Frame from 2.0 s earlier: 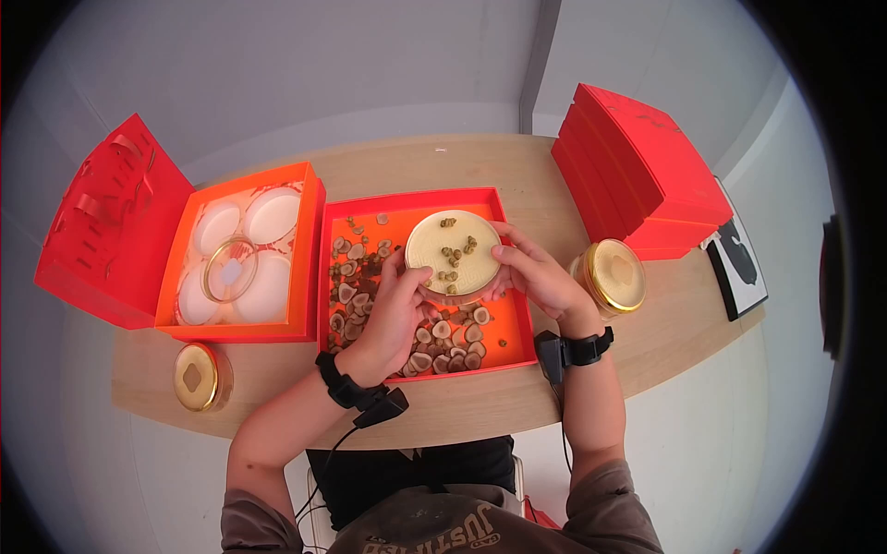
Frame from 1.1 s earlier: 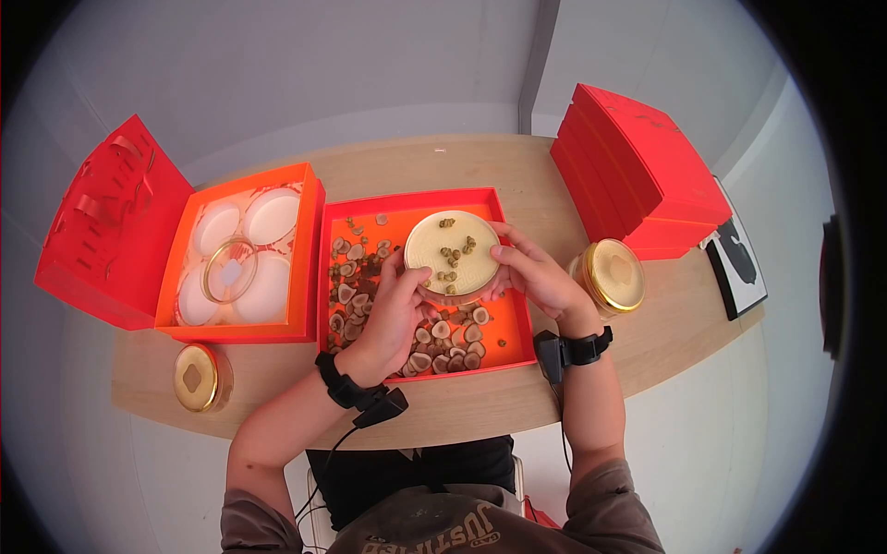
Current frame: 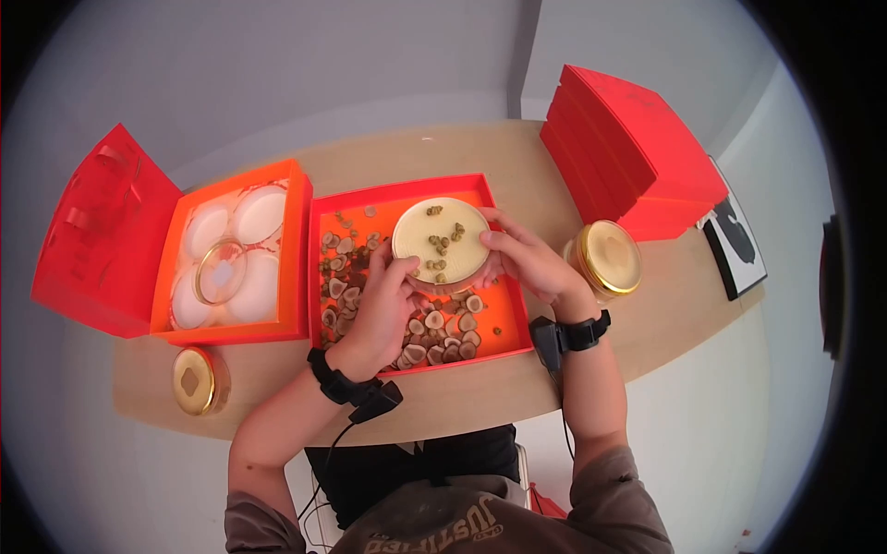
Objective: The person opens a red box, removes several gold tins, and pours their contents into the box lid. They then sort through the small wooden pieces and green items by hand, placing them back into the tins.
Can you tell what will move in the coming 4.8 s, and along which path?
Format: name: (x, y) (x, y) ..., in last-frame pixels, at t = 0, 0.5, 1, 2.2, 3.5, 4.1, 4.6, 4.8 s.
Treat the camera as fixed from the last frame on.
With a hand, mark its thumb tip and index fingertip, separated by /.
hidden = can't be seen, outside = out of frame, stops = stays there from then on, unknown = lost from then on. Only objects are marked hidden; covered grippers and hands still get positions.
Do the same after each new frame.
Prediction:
round gold tin with cream interior: (441, 245) (445, 233) stops
left hand: (411, 258)/(411, 242) (390, 249)/(395, 235) (471, 329)/(472, 313) (466, 324)/(461, 310) (482, 307)/(480, 296) (498, 331)/(497, 321) (495, 331)/(490, 324) (505, 340)/(499, 332)

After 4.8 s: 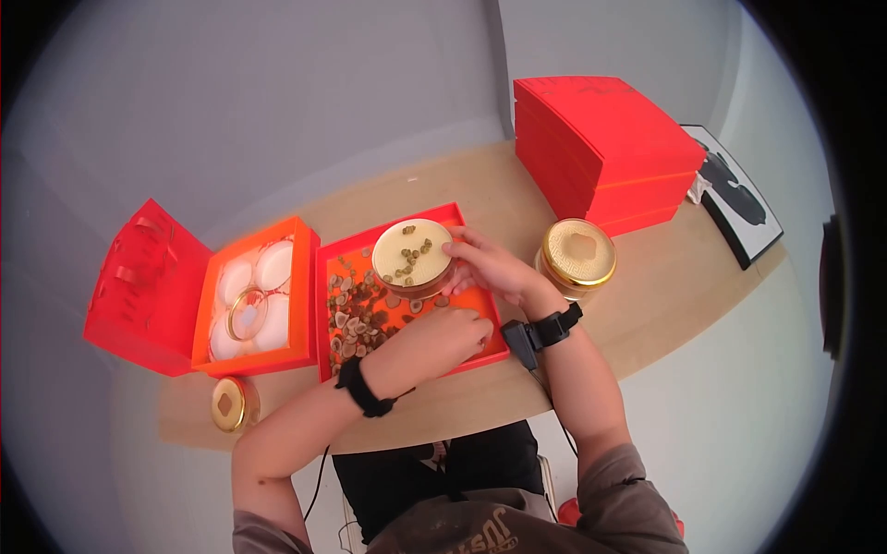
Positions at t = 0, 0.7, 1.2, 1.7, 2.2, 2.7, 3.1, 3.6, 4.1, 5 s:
round gold tin with cream interior: (413, 258) (420, 259) (413, 257) (411, 258) (387, 263) (337, 258) (334, 257) (331, 256) (330, 255) (356, 262)
left hand: (478, 345)/(473, 339) (407, 258)/(409, 246) (382, 255)/(370, 230) (367, 263)/(381, 259) (345, 270)/(373, 271) (304, 268)/(324, 261) (304, 268)/(320, 262) (302, 269)/(318, 262) (301, 269)/(318, 261) (320, 271)/(344, 266)
right hand: (446, 244)/(438, 238) (444, 246)/(439, 239) (445, 245)/(439, 238) (445, 244)/(438, 240) (441, 245)/(431, 239) (404, 303)/(403, 300) (387, 355)/(395, 347) (403, 323)/(408, 313) (394, 351)/(388, 344) (369, 283)/(368, 273)

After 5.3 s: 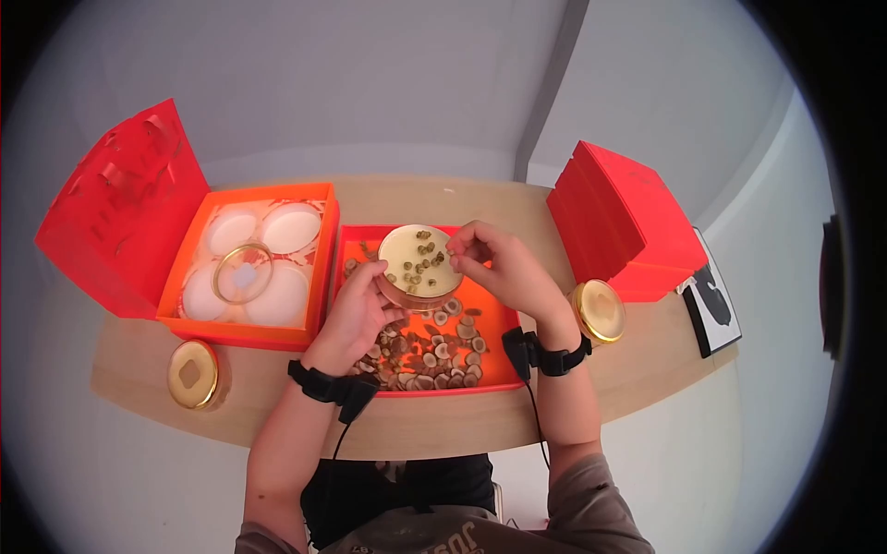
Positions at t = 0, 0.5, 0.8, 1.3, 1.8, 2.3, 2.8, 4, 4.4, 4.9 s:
round gold tin with cream interior: (420, 265) (422, 266) (405, 258) (391, 250) (388, 248) (387, 246) (387, 246) (387, 249) (413, 264) (426, 275)
left hand: (380, 260)/(403, 264) (382, 261)/(403, 265) (369, 255)/(392, 257) (355, 250)/(373, 250) (354, 251)/(371, 251) (351, 249)/(371, 249) (350, 248)/(367, 250) (351, 250)/(372, 250) (376, 262)/(396, 265) (388, 271)/(411, 275)
right hand: (455, 263)/(455, 254) (451, 271)/(446, 258) (444, 280)/(437, 263) (402, 363)/(390, 350) (403, 360)/(394, 345) (398, 357)/(386, 336) (394, 357)/(392, 348) (418, 349)/(407, 338) (452, 270)/(449, 255) (446, 272)/(440, 260)

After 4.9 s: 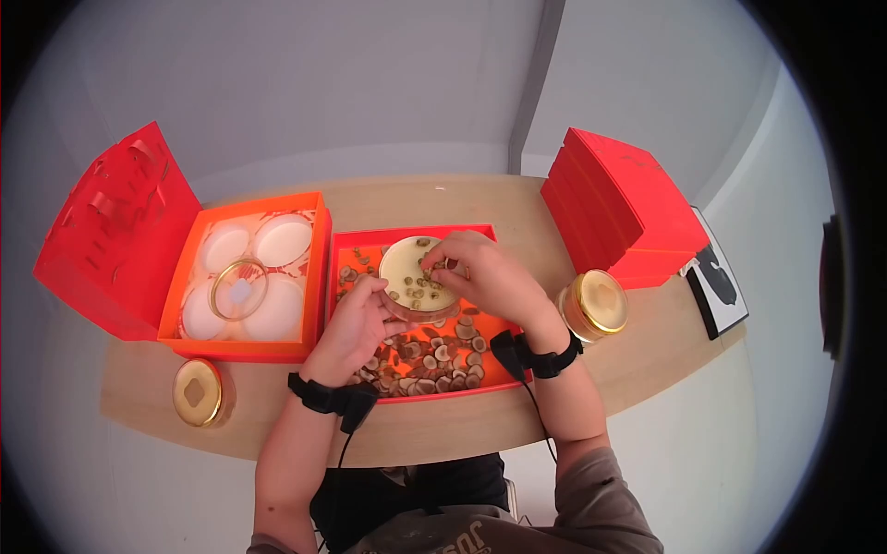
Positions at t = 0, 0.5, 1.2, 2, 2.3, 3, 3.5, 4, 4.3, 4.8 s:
round gold tin with cream interior: (420, 278) (422, 278) (384, 257) stops
left hand: (381, 278)/(405, 280) (382, 277)/(406, 280) (349, 263)/(365, 262) stops
right hand: (439, 274)/(432, 263) (440, 266)/(426, 247) (441, 315)/(433, 306) (443, 364)/(444, 359) (429, 364)/(427, 361) (401, 368)/(398, 363) (391, 365)/(388, 361) (390, 365)/(385, 360) (386, 372)/(384, 368) (409, 347)/(403, 339)

